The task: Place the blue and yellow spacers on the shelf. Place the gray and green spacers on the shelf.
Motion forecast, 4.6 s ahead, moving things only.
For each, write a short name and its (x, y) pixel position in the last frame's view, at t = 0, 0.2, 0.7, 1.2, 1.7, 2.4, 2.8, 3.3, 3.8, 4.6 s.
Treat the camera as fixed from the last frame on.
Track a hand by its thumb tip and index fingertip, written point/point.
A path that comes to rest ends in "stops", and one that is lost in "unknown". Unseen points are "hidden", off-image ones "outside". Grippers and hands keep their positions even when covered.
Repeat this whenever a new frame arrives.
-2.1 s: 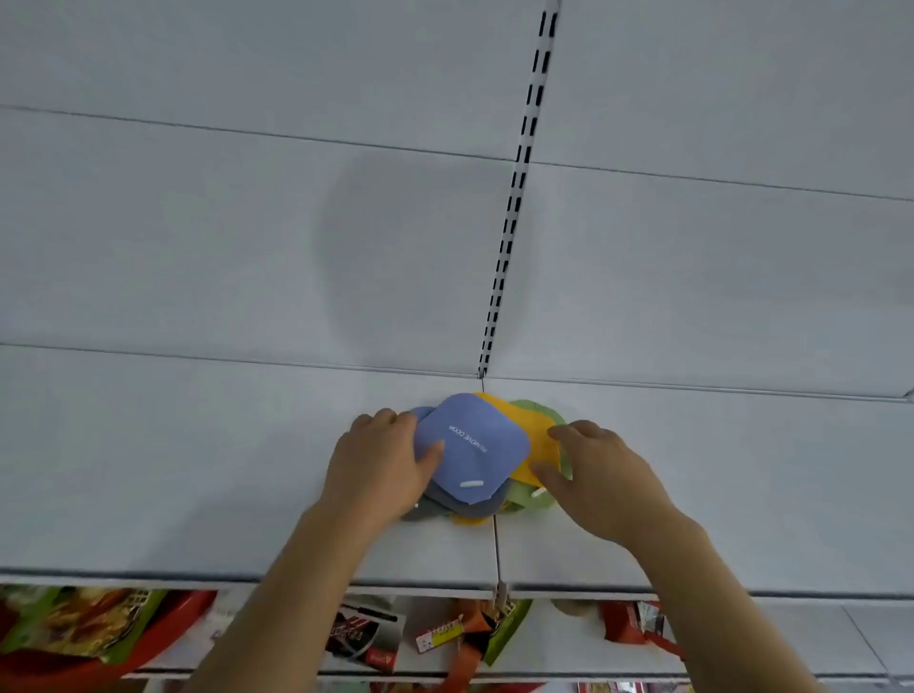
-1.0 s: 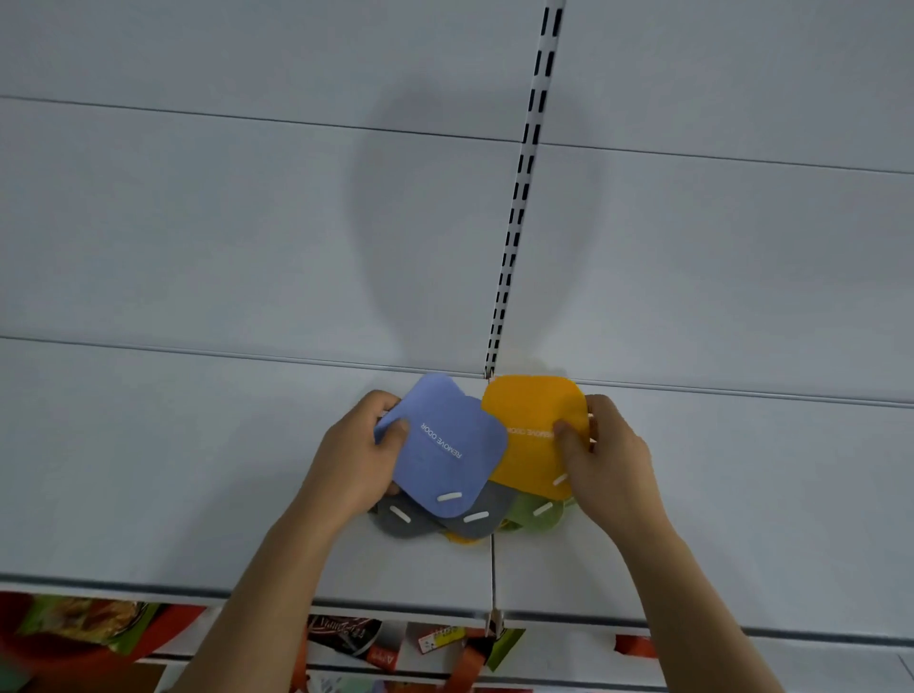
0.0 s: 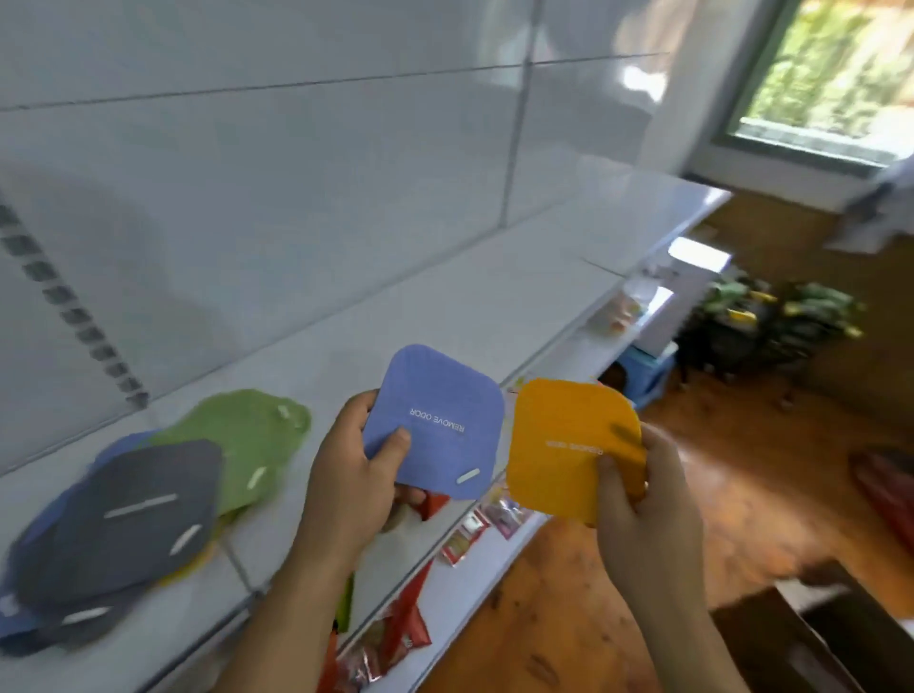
blue square spacer: (436, 421) (552, 427) (698, 364) (720, 284) (686, 229) (582, 216) (555, 210) (543, 222) stops
yellow square spacer: (574, 449) (702, 477) (846, 400) (823, 296) (770, 232) (635, 197) (592, 191) (572, 206) stops
left hand: (397, 430)/(402, 402) (516, 431)/(522, 399) (673, 368)/(671, 346) (699, 287)/(701, 270) (670, 237)/(670, 223) (571, 239)/(565, 225) (546, 230)/(539, 217) (533, 236)/(512, 228) (539, 246)/(529, 248) (710, 354)/(696, 369)
right hand: (608, 462)/(617, 435) (734, 497)/(748, 476) (864, 419)/(884, 398) (841, 311)/(853, 296) (783, 243)/(787, 230) (640, 200)/(638, 187) (599, 190)/(591, 181) (578, 208)/(568, 184) (581, 212)/(576, 205) (696, 295)/(674, 299)

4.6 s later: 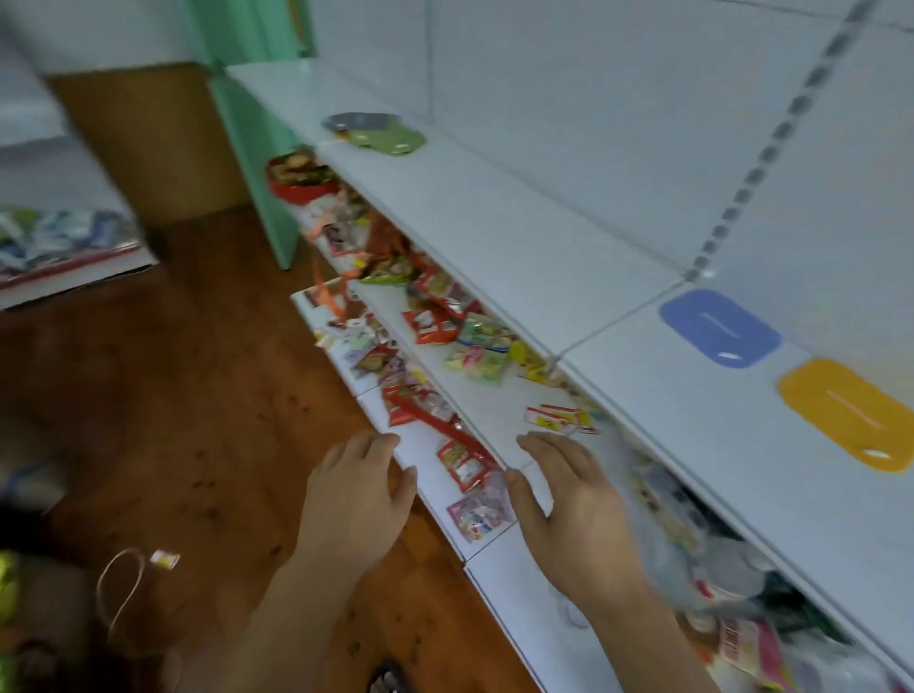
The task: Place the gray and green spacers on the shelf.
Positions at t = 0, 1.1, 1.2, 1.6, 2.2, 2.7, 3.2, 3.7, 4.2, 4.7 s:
gray square spacer: (363, 121) (363, 121) (363, 121) (363, 121) (363, 121) (363, 121) (372, 121) (360, 104) (360, 106) (346, 100)
green square spacer: (388, 137) (388, 137) (388, 137) (388, 137) (388, 137) (388, 137) (388, 137) (391, 134) (389, 133) (365, 120)
left hand: (415, 468)/(400, 439) (210, 356)/(201, 355) (203, 335)/(194, 338) (180, 276)/(175, 288) (264, 154)/(267, 157) (338, 109)/(346, 114) (372, 127)/(378, 126) (365, 106)/(369, 98) (363, 109)/(369, 104) (349, 105)/(358, 103)
right hand: (519, 473)/(522, 444) (277, 332)/(296, 321) (266, 309)/(285, 300) (221, 255)/(241, 253) (268, 143)/(285, 146) (328, 107)/(349, 110) (369, 137)/(390, 144) (385, 139)/(417, 134) (384, 139)/(395, 150) (361, 136)/(363, 130)

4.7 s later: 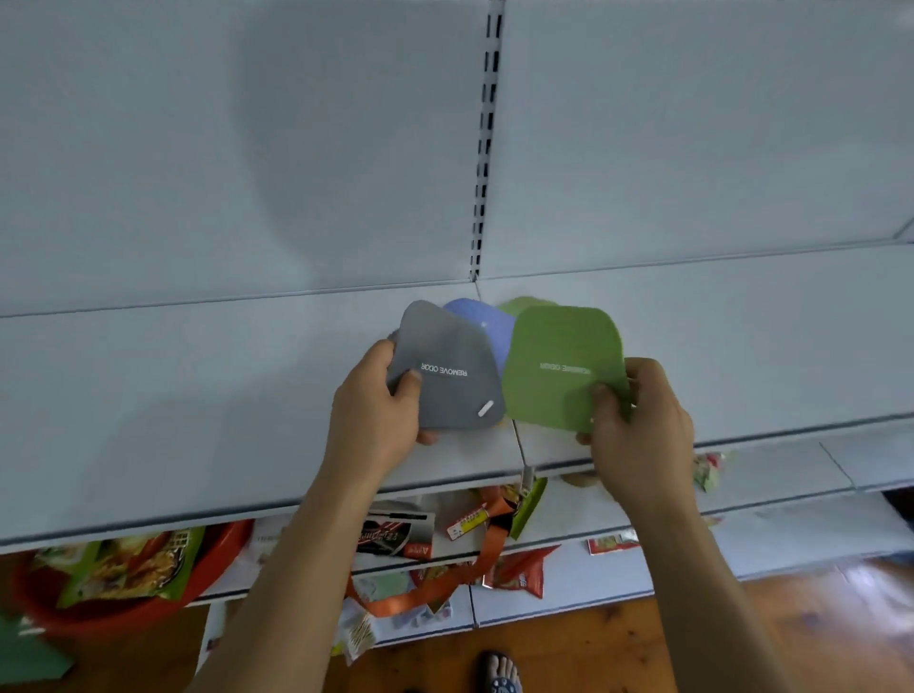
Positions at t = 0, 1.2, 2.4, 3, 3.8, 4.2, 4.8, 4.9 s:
gray square spacer: (446, 369) outside outside outside outside outside stops
green square spacer: (564, 367) outside outside outside outside stops
left hand: (406, 370)/(419, 352) outside outside outside outside outside outside outside
right hand: (610, 394)/(606, 383) outside outside outside outside outside outside outside

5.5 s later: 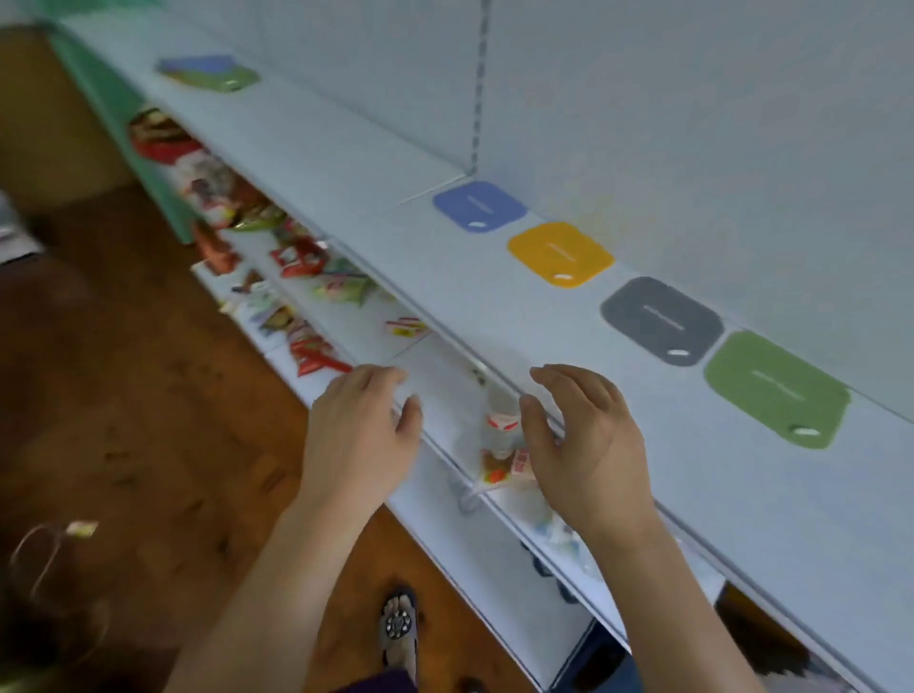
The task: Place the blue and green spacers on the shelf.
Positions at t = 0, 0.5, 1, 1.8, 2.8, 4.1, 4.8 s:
blue square spacer: (200, 64) (200, 64) (200, 64) (200, 64) (200, 64) (210, 53) (195, 25)
left hand: (414, 403)/(401, 382) (140, 580)/(120, 558) (104, 487)/(97, 486) outside (79, 72)/(82, 76) (216, 67)/(226, 57) (206, 34)/(205, 29)
right hand: (536, 407)/(539, 380) (266, 529)/(288, 486) (173, 433)/(197, 412) (74, 250)/(101, 245) (89, 59)/(112, 60) (234, 85)/(259, 89) (235, 88)/(270, 87)

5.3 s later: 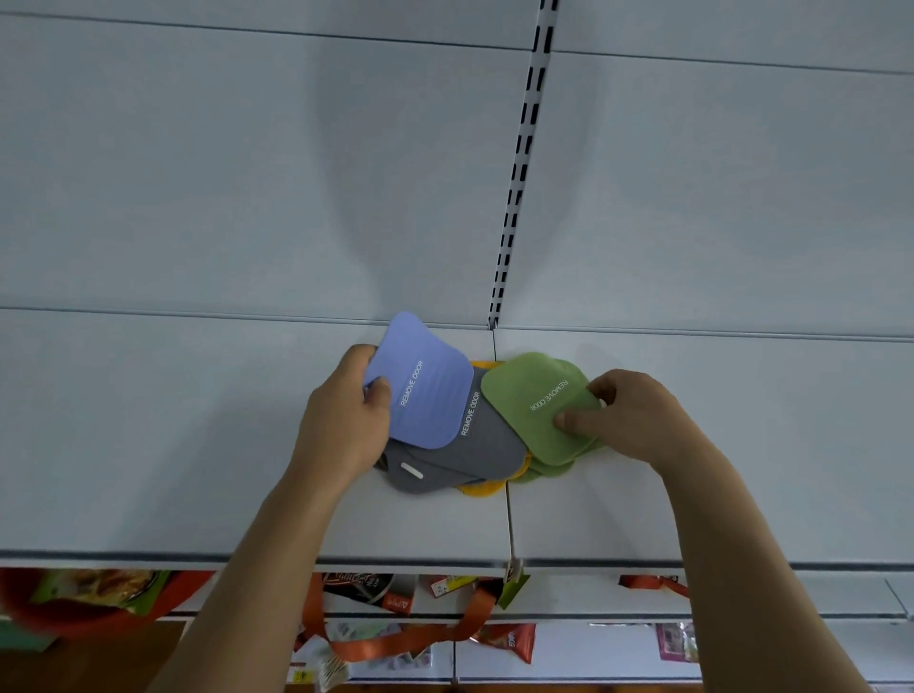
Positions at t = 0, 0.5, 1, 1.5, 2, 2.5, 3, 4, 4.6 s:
blue square spacer: (420, 381) (427, 400) (622, 450) outside outside outside outside outside outside
green square spacer: (543, 404) (556, 410) (821, 539) outside outside outside outside outside outside
left hand: (375, 382)/(384, 370) (392, 394)/(395, 383) (572, 431)/(585, 410) outside outside outside outside outside outside
right hand: (557, 423)/(587, 403) (610, 427)/(599, 423) (877, 593)/(859, 550) outside outside outside outside outside outside

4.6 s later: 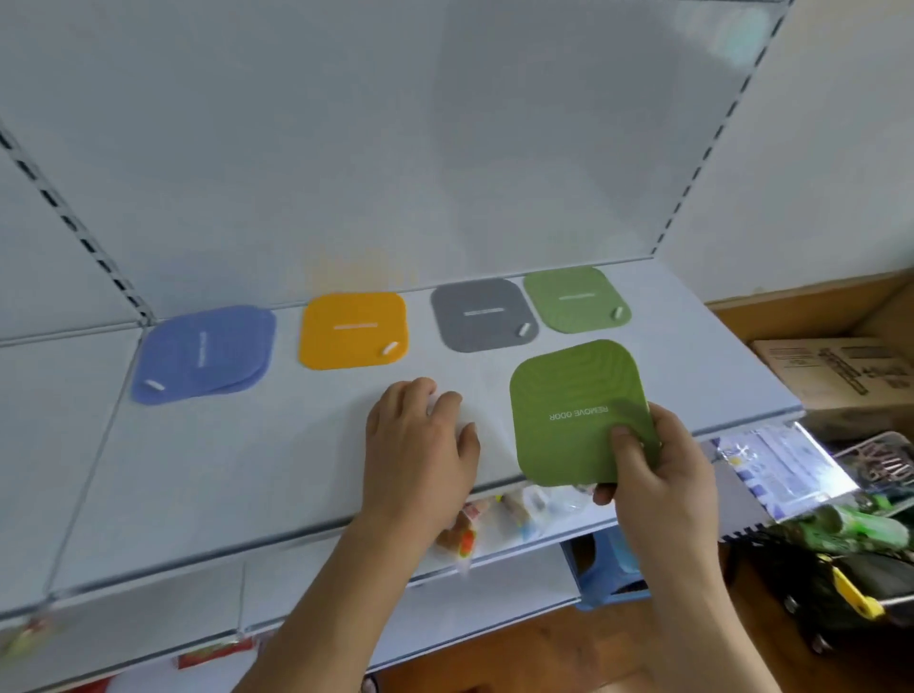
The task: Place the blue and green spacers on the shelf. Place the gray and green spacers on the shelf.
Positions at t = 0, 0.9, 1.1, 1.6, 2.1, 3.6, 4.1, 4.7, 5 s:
green square spacer: (580, 413) (579, 285) (570, 297) (571, 299) (571, 299) hidden hidden hidden hidden
left hand: (461, 433)/(447, 419) (508, 389)/(495, 387) (515, 389)/(499, 383) (548, 413)/(517, 406) outside outside unknown
right hand: (627, 433)/(614, 421) (615, 291)/(606, 270) (600, 303)/(600, 276) (623, 326)/(618, 303) (559, 599)/(517, 566) outside unknown

